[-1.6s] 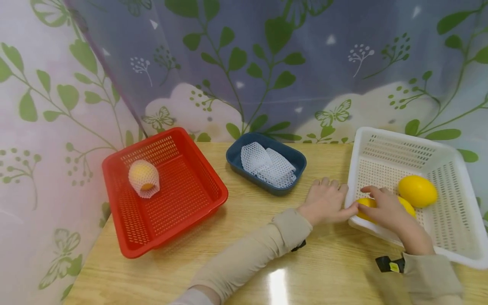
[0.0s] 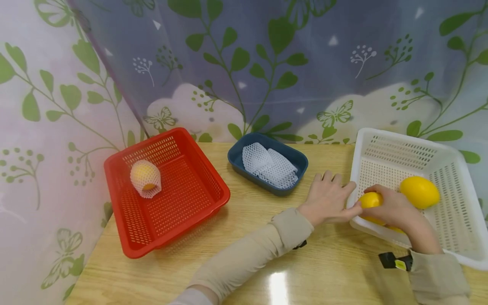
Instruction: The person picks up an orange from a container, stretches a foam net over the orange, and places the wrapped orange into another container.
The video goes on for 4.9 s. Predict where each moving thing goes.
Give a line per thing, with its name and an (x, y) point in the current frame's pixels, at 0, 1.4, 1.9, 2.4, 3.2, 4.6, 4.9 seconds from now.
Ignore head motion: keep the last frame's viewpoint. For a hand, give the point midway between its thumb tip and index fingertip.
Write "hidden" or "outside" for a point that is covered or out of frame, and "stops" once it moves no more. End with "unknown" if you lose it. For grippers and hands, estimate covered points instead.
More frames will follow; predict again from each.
yellow-orange citrus fruit: (372, 205) (341, 204) (315, 215) (300, 225) (294, 226) (292, 229) (294, 230)
left hand: (347, 194) (310, 228) (301, 227) (302, 226) (291, 211) (298, 225) (297, 227)
right hand: (356, 198) (325, 196) (303, 207) (290, 217) (291, 211) (296, 193) (293, 173)

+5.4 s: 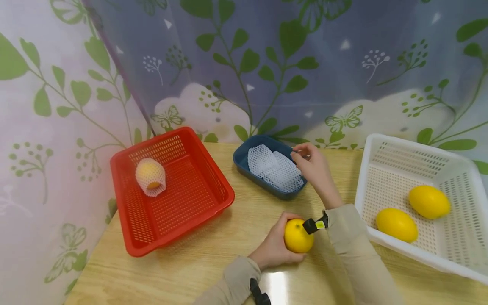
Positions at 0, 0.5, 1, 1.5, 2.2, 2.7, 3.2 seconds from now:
white foam net sleeve: (262, 160) (261, 160) (261, 158) (266, 151) (278, 140) (293, 138) (301, 163)
right hand: (290, 152) (272, 161) (275, 164) (277, 154) (292, 147) (305, 158) (307, 188)

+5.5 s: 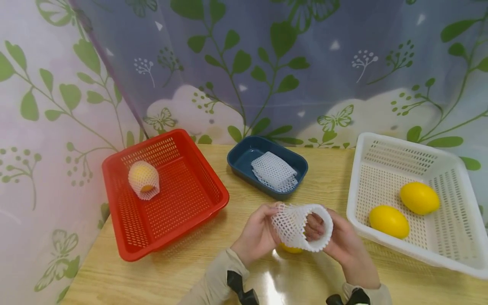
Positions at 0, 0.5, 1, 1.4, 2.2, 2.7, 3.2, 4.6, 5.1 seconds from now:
yellow-orange citrus fruit: (291, 241) (291, 241) (291, 241) (295, 234) (297, 235) (297, 235) (294, 234) (288, 228) (287, 228)
white foam net sleeve: (302, 226) (303, 231) (298, 237) (295, 237) (297, 235) (297, 235) (295, 234) (291, 229) (290, 229)
left hand: (279, 207) (272, 213) (273, 221) (274, 222) (273, 216) (295, 228) (297, 229) (290, 224) (287, 224)
right hand: (318, 211) (312, 208) (304, 214) (302, 214) (303, 217) (303, 218) (304, 214) (301, 212) (300, 211)

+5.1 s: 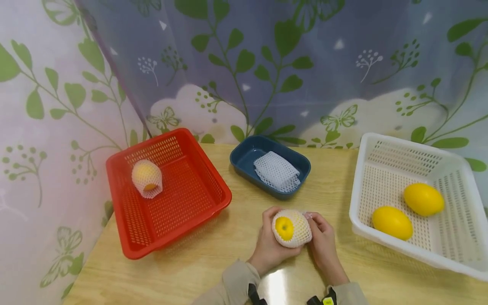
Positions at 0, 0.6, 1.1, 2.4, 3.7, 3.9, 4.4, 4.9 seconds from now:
yellow-orange citrus fruit: (290, 229) (289, 229) (289, 228) (290, 222) (291, 216) stops
white foam net sleeve: (292, 229) (290, 230) (291, 230) (292, 226) (291, 219) stops
left hand: (289, 224) (290, 226) (289, 225) (286, 216) (277, 211) (274, 209) (271, 208) (279, 210)

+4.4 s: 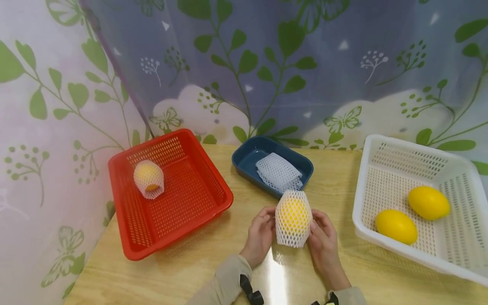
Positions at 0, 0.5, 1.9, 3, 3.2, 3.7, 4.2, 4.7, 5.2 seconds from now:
yellow-orange citrus fruit: (294, 217) (292, 218) (289, 224) (289, 222) (287, 220) (287, 217) (282, 216) (239, 211) (208, 185)
white foam net sleeve: (293, 219) (292, 221) (289, 225) (289, 224) (288, 222) (287, 219) (283, 219) (240, 213) (209, 188)
left hand: (273, 210) (281, 212) (285, 215) (285, 214) (283, 212) (281, 208) (275, 203) (237, 196) (209, 174)
right hand: (307, 213) (304, 215) (302, 218) (305, 217) (308, 217) (308, 217) (293, 213) (272, 197) (240, 185)

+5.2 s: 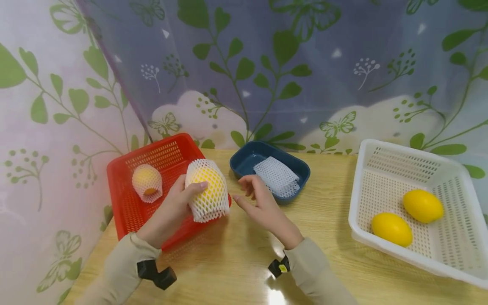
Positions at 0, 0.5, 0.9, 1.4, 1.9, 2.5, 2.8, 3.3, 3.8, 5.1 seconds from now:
yellow-orange citrus fruit: (206, 187) (183, 167) (181, 165) (175, 171) (171, 171) stops
white foam net sleeve: (207, 190) (186, 170) (183, 169) (176, 174) (172, 173) stops
left hand: (207, 177) (186, 163) (181, 158) (178, 164) (179, 166) (192, 175) (205, 184) (230, 198) (259, 193) (348, 209)
right hand: (238, 189) (221, 187) (220, 189) (224, 191) (225, 192) (226, 194) (240, 190) (282, 193) (337, 199) (373, 210)

